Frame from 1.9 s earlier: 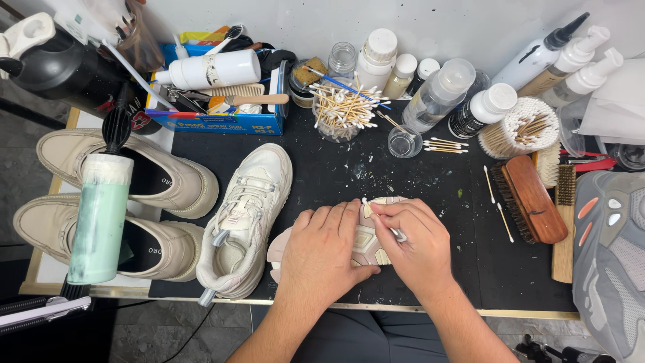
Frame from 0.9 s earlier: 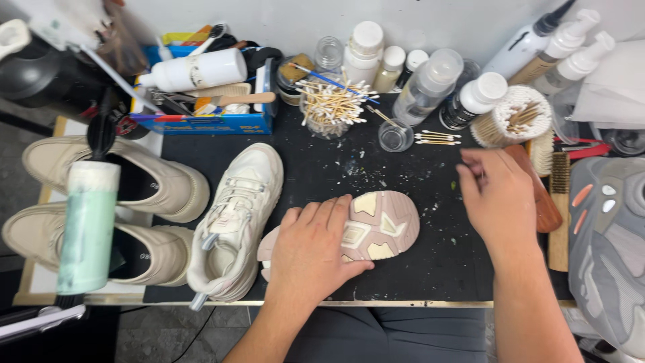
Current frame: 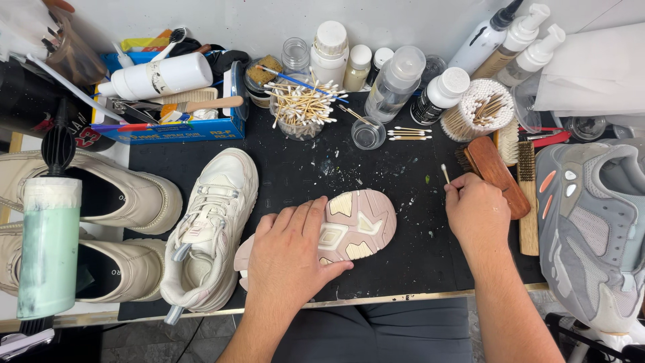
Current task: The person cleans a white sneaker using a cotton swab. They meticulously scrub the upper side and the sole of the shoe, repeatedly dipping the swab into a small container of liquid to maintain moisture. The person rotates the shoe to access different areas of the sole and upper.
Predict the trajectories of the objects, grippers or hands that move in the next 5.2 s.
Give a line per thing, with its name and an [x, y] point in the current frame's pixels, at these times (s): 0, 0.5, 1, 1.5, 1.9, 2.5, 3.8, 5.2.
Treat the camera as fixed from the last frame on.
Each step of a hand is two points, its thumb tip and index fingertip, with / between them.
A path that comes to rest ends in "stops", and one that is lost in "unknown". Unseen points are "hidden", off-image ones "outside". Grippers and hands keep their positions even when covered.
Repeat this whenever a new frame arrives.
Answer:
wooden cotton swab: [446, 177] [393, 145] [377, 138] [389, 239] [375, 248] [371, 242] [368, 249] [388, 234]
right hand: [448, 188]/[456, 190] [405, 157]/[410, 154] [379, 141]/[383, 139] [397, 245]/[395, 230] [379, 262]/[377, 250] [372, 255]/[371, 246] [365, 256]/[366, 248] [382, 233]/[383, 226]

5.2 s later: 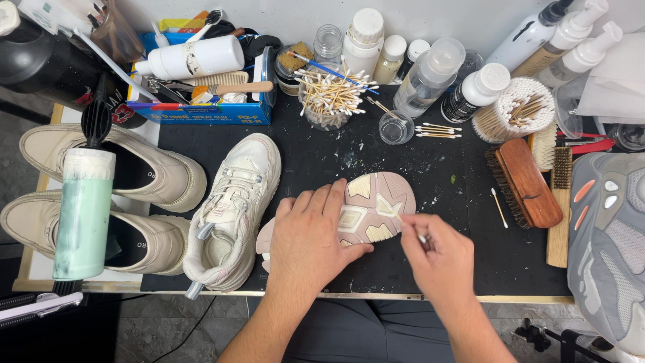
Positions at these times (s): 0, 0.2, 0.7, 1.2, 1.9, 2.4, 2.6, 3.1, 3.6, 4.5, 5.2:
wooden cotton swab: [410, 228] [405, 203] [385, 175] [385, 184] [384, 186] [385, 185] [382, 191] [416, 209] [402, 206] [403, 223] [399, 201]
right hand: [403, 227]/[405, 220] [401, 208]/[402, 200] [382, 184]/[378, 158] [381, 189]/[382, 167] [381, 192]/[383, 181] [381, 194]/[382, 181] [381, 193]/[380, 180] [410, 213]/[408, 200] [395, 212]/[396, 203] [394, 220]/[399, 217] [390, 203]/[393, 196]

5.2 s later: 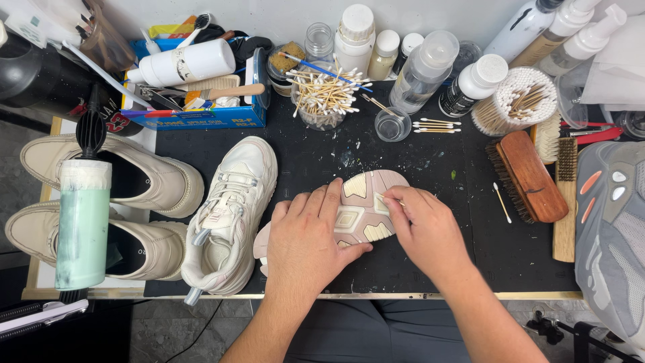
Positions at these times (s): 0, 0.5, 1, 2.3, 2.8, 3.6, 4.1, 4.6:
white sneaker with pink sole: [334, 216] [332, 215] [334, 215] [335, 217] [333, 215] [335, 223] [332, 223] [322, 232]
wooden cotton swab: [395, 201] [397, 205] [397, 208] [406, 203] [407, 205] [411, 228] [375, 216] [369, 220]
left hand: [369, 253]/[336, 180] [368, 253]/[335, 179] [369, 252]/[335, 178] [371, 255]/[335, 179] [369, 255]/[334, 180] [354, 261]/[338, 184] [351, 260]/[346, 193] [320, 276]/[306, 196]
right hand: [386, 202]/[389, 195] [388, 206]/[391, 198] [392, 210]/[396, 206] [408, 206]/[412, 204] [405, 212]/[407, 208] [406, 231]/[407, 225] [373, 228]/[365, 214] [369, 237]/[365, 228]

